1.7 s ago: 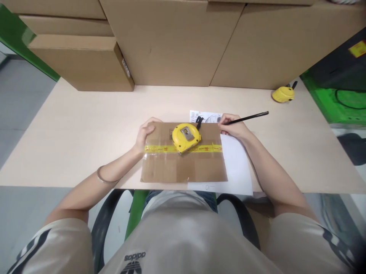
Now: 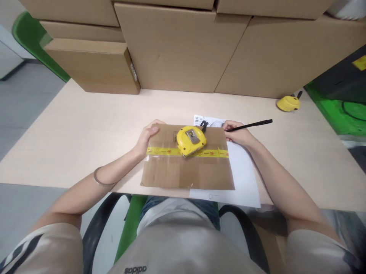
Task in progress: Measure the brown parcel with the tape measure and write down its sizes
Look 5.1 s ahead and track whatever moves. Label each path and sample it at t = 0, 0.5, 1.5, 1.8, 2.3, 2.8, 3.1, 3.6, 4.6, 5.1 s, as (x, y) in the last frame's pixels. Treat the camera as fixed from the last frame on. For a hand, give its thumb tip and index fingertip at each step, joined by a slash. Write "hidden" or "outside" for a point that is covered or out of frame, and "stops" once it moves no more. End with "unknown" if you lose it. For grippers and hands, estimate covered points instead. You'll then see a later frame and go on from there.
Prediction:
yellow tape measure with black strap: (191, 140) (191, 140) (191, 140) (189, 139) (190, 131) (159, 145) (236, 143) (253, 140) (219, 183) (206, 117)
black pen: (250, 126) (250, 125) (228, 124) stops
left hand: (160, 126)/(164, 129) (160, 127)/(164, 130) (160, 127)/(162, 119) (161, 128)/(164, 133) (155, 140)/(164, 132) (150, 130)/(164, 136) (158, 147)/(165, 136) (158, 148)/(165, 135) (190, 197)/(191, 186) (198, 215)/(211, 187)
right hand: (217, 134)/(225, 133) (217, 135)/(226, 133) (234, 116)/(233, 119) (193, 145)/(184, 130) (183, 145)/(183, 131) (151, 160)/(159, 146) (220, 155)/(229, 142) (237, 151)/(247, 141) (211, 208)/(209, 176) (202, 127)/(190, 101)

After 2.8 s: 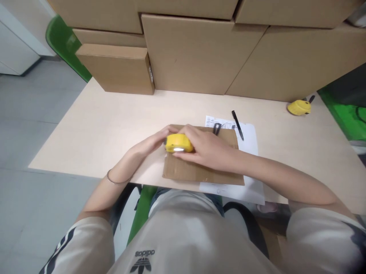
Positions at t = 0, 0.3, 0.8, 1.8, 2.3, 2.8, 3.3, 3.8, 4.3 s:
yellow tape measure with black strap: (178, 143) (248, 144) (264, 142) (231, 178) (221, 119) (216, 112) (223, 135) (260, 142) (274, 153)
left hand: (171, 130)/(181, 135) (176, 145)/(181, 135) (175, 145)/(180, 134) (205, 189)/(207, 179) (211, 205)/(224, 181) (212, 211)/(223, 181) (211, 204)/(219, 180) (165, 140)/(159, 127) (161, 135)/(172, 116)
right hand: (172, 155)/(178, 143) (233, 154)/(241, 142) (249, 151)/(259, 143) (225, 198)/(225, 171) (218, 128)/(207, 104) (213, 116)/(207, 108) (219, 139)/(210, 124) (267, 133)/(258, 143) (282, 138)/(271, 154)

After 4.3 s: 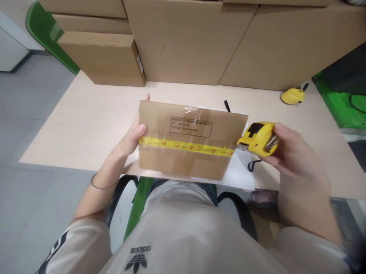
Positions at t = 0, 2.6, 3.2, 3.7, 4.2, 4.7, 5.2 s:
yellow tape measure with black strap: (259, 139) (193, 109) (189, 129) stops
black pen: (228, 107) (228, 107) (228, 107) (254, 115) (249, 113) stops
left hand: (146, 125)/(159, 106) (155, 121)/(165, 112) (161, 118)/(162, 116) (161, 120)/(166, 111) stops
right hand: (265, 123)/(255, 140) (184, 120)/(176, 94) (228, 110)/(233, 119) (226, 121)/(235, 122) (219, 129)/(230, 126) stops

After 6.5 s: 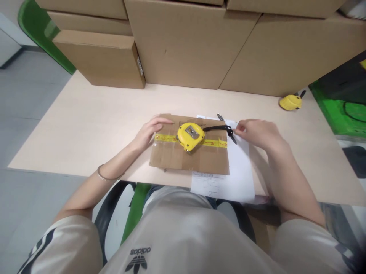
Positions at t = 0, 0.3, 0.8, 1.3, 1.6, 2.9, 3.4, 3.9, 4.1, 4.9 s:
yellow tape measure with black strap: (190, 135) (190, 136) (184, 134) (178, 130) (234, 133) (231, 161) (217, 150) (215, 102) (213, 103) (263, 130)
left hand: (163, 125)/(170, 124) (158, 120)/(172, 122) (152, 116)/(171, 123) (161, 130)/(171, 124) (163, 133)/(171, 123) (178, 168)/(190, 146) (190, 182)/(208, 173) (193, 182)/(210, 171) (193, 183)/(210, 171) (151, 123)/(149, 110)
right hand: (232, 129)/(239, 133) (195, 143)/(182, 123) (179, 148)/(177, 132) (172, 140)/(172, 126) (224, 143)/(224, 129) (228, 168)/(216, 157) (224, 148)/(210, 155) (206, 110)/(200, 106) (206, 113)/(205, 109) (251, 134)/(255, 134)

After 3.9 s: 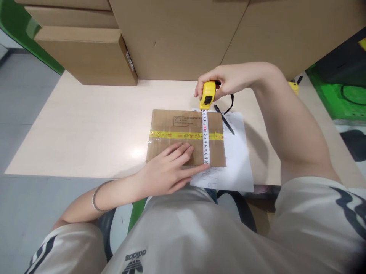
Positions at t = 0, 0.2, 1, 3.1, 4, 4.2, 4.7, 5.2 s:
brown cardboard parcel with yellow tape: (186, 138) (186, 138) (186, 138) (198, 132) (191, 141) (190, 139) stops
yellow tape measure with black strap: (208, 94) (207, 96) (258, 120) (272, 111) (179, 123) (176, 140) (173, 136) (173, 136)
black pen: (225, 120) (225, 120) (225, 120) (225, 120) (225, 120) (225, 120) (225, 120) (239, 103)
left hand: (191, 177)/(207, 164) (191, 177)/(207, 164) (144, 120)/(141, 107) (164, 162)/(157, 123) (151, 114)/(161, 115) (158, 117)/(163, 117) (158, 115)/(160, 117) (157, 116)/(159, 119)
right hand: (199, 103)/(193, 99) (200, 106)/(199, 102) (246, 124)/(250, 125) (271, 128)/(270, 113) (174, 123)/(161, 105) (169, 138)/(163, 130) (228, 110)/(233, 118) (225, 115)/(230, 119)

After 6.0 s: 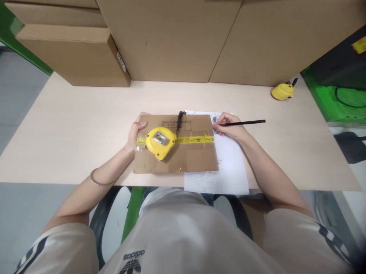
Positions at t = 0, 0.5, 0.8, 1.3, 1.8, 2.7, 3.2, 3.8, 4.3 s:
yellow tape measure with black strap: (161, 142) (161, 142) (161, 142) (161, 142) (161, 142) (161, 142) (161, 136) (189, 137) (238, 140)
black pen: (241, 123) (239, 121) (240, 120) (240, 119) (241, 118) (201, 117) stops
left hand: (146, 120)/(149, 122) (145, 118)/(149, 122) (147, 120)/(149, 122) (149, 121)/(151, 123) (148, 120)/(150, 123) (131, 121)/(152, 129) (124, 121)/(153, 128) (150, 141)/(157, 128) (149, 141)/(156, 128)
right hand: (209, 127)/(219, 125) (209, 130)/(219, 127) (209, 129)/(219, 128) (209, 128)/(218, 127) (209, 129)/(219, 127) (178, 145)/(163, 121) (159, 150)/(151, 123) (180, 151)/(183, 131) (226, 146)/(234, 135)

